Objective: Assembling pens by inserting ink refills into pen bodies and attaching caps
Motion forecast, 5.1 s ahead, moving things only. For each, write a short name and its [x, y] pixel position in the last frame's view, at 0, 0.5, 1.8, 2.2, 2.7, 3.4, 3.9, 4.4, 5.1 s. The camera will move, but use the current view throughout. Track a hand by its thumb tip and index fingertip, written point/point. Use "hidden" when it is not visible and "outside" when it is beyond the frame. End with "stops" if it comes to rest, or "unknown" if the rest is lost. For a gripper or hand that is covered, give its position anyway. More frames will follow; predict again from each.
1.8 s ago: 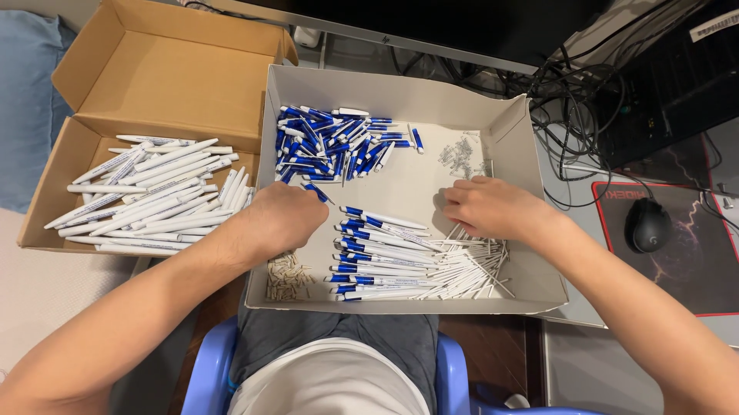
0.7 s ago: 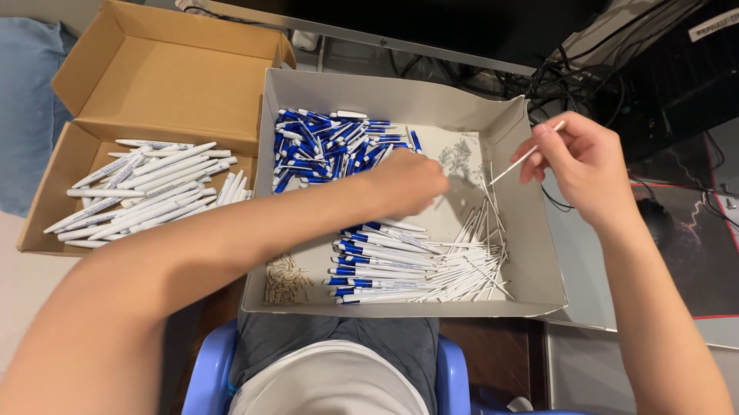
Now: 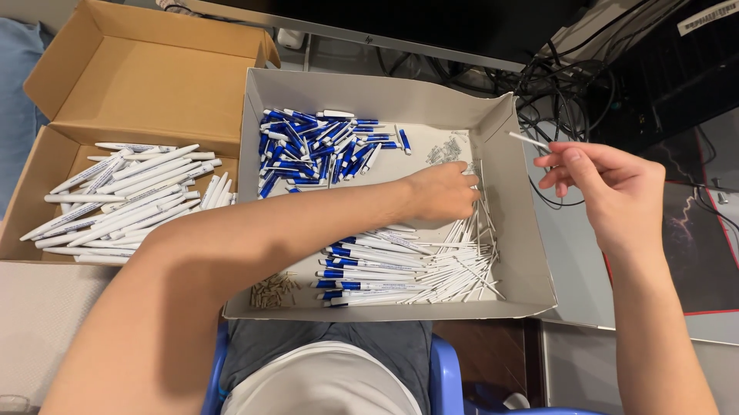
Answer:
thin white ink refill: [540, 144] [533, 134] [422, 190] [421, 190] [420, 197] [412, 209] [425, 216] [421, 199] [421, 200]
small metal spring: hidden hidden [381, 185] [381, 184] [385, 192] [393, 206] [395, 197] stops
left hand: [450, 198]/[446, 209] [422, 167]/[429, 164] [367, 184]/[368, 185] [367, 185]/[368, 187] [374, 190]/[373, 192] [386, 201]/[380, 209] [393, 201]/[387, 211] [326, 133]/[329, 113] [216, 214]/[212, 211]
right hand: [568, 149]/[549, 152] [555, 145]/[540, 143] [442, 191]/[431, 190] [441, 191]/[429, 191] [429, 200]/[417, 196] [416, 208]/[403, 208] [416, 209]/[410, 220] [426, 201]/[423, 207] [427, 205]/[420, 205]

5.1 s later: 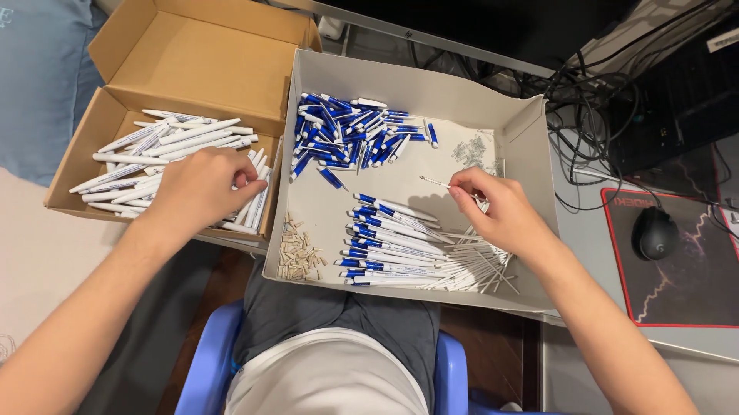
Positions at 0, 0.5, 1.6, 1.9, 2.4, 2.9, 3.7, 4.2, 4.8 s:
thin white ink refill: [451, 188] [466, 177] [443, 176] [430, 175] [414, 177] hidden hidden hidden hidden
small metal spring: [426, 179] [440, 166] [416, 175] [410, 175] hidden hidden hidden hidden hidden
white pen barrel: hidden [304, 113] [369, 182] [367, 183] [363, 181] [361, 176] [344, 145] [357, 138] [341, 128]
blue pen cap with white clip: [331, 178] [331, 178] hidden hidden hidden hidden hidden [364, 162] [353, 145]
left hand: [253, 186]/[250, 184] [313, 124]/[313, 117] [381, 185]/[389, 177] [377, 186]/[385, 178] [374, 184]/[380, 177] [370, 178]/[379, 168] [354, 146]/[359, 137] [360, 175]/[355, 161] [352, 155]/[340, 151]
right hand: [457, 193]/[451, 192] [467, 177]/[462, 179] [453, 174]/[441, 173] [444, 171]/[432, 173] [436, 173]/[427, 176] [412, 168]/[404, 126] [344, 192]/[353, 181] [384, 156]/[384, 158] [336, 248]/[333, 239]

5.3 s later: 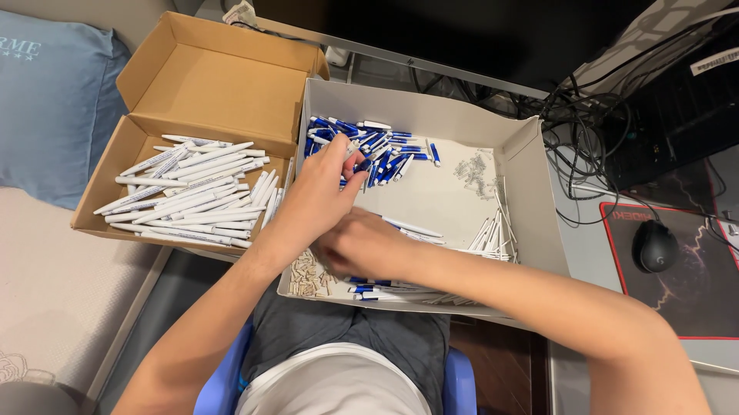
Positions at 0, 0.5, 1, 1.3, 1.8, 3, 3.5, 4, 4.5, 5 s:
white pen barrel: [350, 150] [364, 164] [378, 178] [380, 180] [383, 180] [382, 182] [390, 182] [388, 187] [388, 191] [386, 193]
blue pen cap with white clip: [360, 167] [377, 183] [396, 198] [397, 200] [398, 200] [394, 199] [435, 174] [427, 185] [427, 188] [420, 191]
small beige plastic pen insert: hidden [416, 174] [403, 189] [403, 190] [402, 191] hidden hidden hidden hidden hidden
left hand: [359, 176]/[350, 173] [376, 195]/[362, 185] [392, 212]/[378, 200] [392, 215]/[377, 203] [392, 215]/[377, 203] [391, 213]/[378, 201] [395, 188]/[394, 189] [393, 190]/[401, 189] [391, 192]/[393, 199] [389, 200]/[401, 186]
right hand: [327, 258]/[325, 252] [421, 179]/[412, 170] [408, 187]/[405, 189] [410, 187]/[409, 191] [409, 190]/[408, 195] [398, 202]/[397, 188] [429, 176]/[423, 167] [420, 188]/[411, 177] [419, 190]/[409, 179] [413, 198]/[407, 182]

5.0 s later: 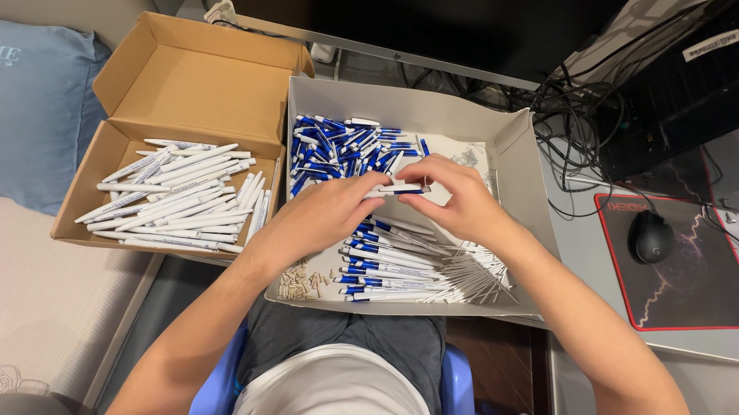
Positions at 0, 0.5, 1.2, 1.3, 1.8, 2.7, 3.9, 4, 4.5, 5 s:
white pen barrel: [373, 193] [379, 205] stops
blue pen cap with white clip: [408, 189] [407, 205] [414, 211] [410, 212] [411, 207] [413, 210] [416, 213] [415, 210] [416, 212] [423, 206]
left hand: [375, 200]/[388, 185] [381, 212]/[396, 198] [387, 218]/[394, 205] [387, 217]/[394, 205] [384, 212]/[390, 199] [386, 211]/[390, 203] [388, 218]/[395, 209] [388, 217]/[392, 210] [386, 216]/[384, 211] [382, 212]/[389, 209]
right hand: [401, 197]/[394, 180] [407, 205]/[405, 219] [411, 211]/[405, 211] [413, 208]/[407, 220] [417, 210]/[410, 199] [417, 213]/[406, 200] [415, 220]/[408, 206] [418, 216]/[411, 204] [416, 218]/[408, 205] [423, 203]/[417, 207]

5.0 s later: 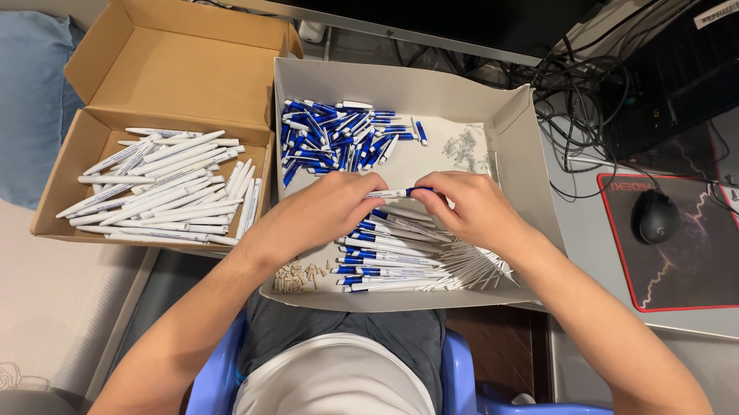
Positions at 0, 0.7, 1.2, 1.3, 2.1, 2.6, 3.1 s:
left hand: [376, 199]/[384, 196] [377, 199]/[384, 198] [375, 202]/[382, 197] [374, 202]/[382, 197] [373, 202]/[380, 199] [375, 204]/[379, 202] [386, 203]/[387, 212]
right hand: [419, 188]/[414, 192] [418, 196]/[410, 184] [413, 200]/[406, 190] [417, 195]/[412, 191] [417, 203]/[406, 190] [416, 201]/[410, 180] [422, 188]/[419, 193]

